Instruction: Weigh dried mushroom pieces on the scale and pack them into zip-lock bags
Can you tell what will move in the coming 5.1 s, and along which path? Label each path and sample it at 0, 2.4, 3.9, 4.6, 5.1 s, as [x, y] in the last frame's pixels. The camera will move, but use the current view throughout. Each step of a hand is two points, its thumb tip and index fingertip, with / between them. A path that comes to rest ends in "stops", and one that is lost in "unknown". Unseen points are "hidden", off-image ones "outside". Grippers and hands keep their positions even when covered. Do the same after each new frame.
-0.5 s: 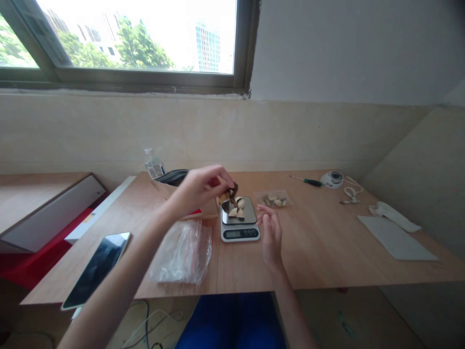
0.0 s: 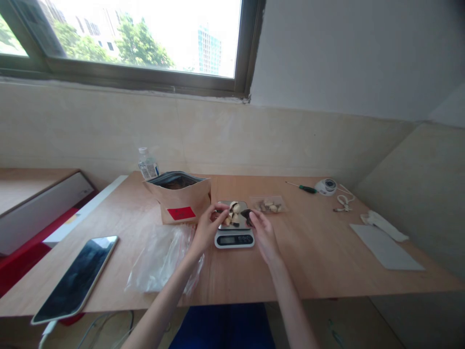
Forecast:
clear zip-lock bag with red seal: hidden hidden [207, 235] [216, 239] [208, 248]
brown paper pouch with red label: [182, 199] [175, 196] stops
handful of brown dried mushroom pieces: [232, 216] [236, 218] [235, 217] [233, 214] [205, 251]
left hand: [228, 211]/[228, 210] [171, 171]/[173, 177] [195, 240]/[201, 244] [208, 229]/[214, 236] [195, 234]/[204, 237]
right hand: [250, 214]/[247, 211] [202, 264]/[206, 270] [238, 220]/[242, 210] [239, 220]/[242, 208] [223, 224]/[215, 218]

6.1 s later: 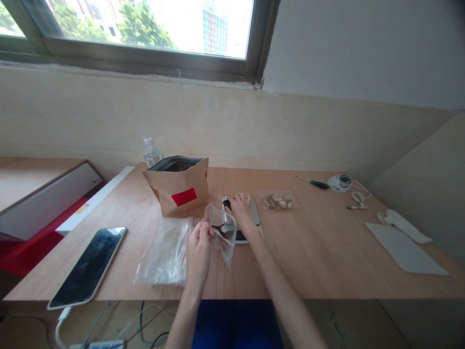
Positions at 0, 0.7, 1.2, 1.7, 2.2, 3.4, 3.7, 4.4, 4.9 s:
clear zip-lock bag with red seal: [222, 234] [223, 234] [223, 232] [223, 227] [238, 241] [245, 246] [242, 248] [242, 252] [230, 254]
handful of brown dried mushroom pieces: [218, 232] [221, 232] [224, 232] [226, 236] [237, 250] [243, 253] [240, 254] [237, 256] [233, 255]
round pale dried mushroom piece: [243, 202] [242, 204] [223, 216] [224, 229] [241, 238] [251, 240] [248, 242] [249, 248] [244, 248]
left hand: [207, 223]/[210, 237] [206, 223]/[210, 239] [208, 221]/[212, 236] [205, 229]/[214, 239] [220, 227]/[224, 230] [220, 233]/[222, 233] [217, 236]/[217, 235] [217, 241]/[216, 239] [221, 247]/[223, 246]
right hand: [228, 206]/[227, 201] [241, 204]/[239, 196] [239, 200]/[233, 190] [227, 235]/[232, 211] [255, 230]/[243, 223] [274, 234]/[268, 232] [271, 235]/[267, 234] [268, 241]/[266, 240] [226, 241]/[225, 247]

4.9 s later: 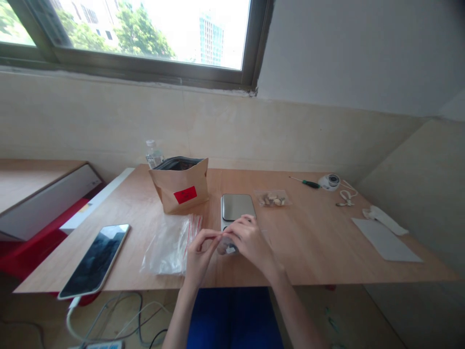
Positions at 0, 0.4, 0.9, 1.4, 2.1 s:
clear zip-lock bag with red seal: [228, 243] [227, 242] [227, 241] [232, 244] [277, 227]
handful of brown dried mushroom pieces: [231, 246] [227, 245] [223, 244] [227, 251] [279, 234]
round pale dried mushroom piece: [241, 238] [237, 238] [233, 238] [238, 240] [284, 222]
left hand: [220, 238]/[222, 237] [216, 237]/[218, 237] [218, 236]/[219, 235] [219, 234]/[222, 236] [208, 219]/[218, 225]
right hand: [225, 232]/[224, 238] [229, 232]/[228, 237] [237, 230]/[232, 234] [244, 231]/[243, 237] [288, 209]/[286, 211]

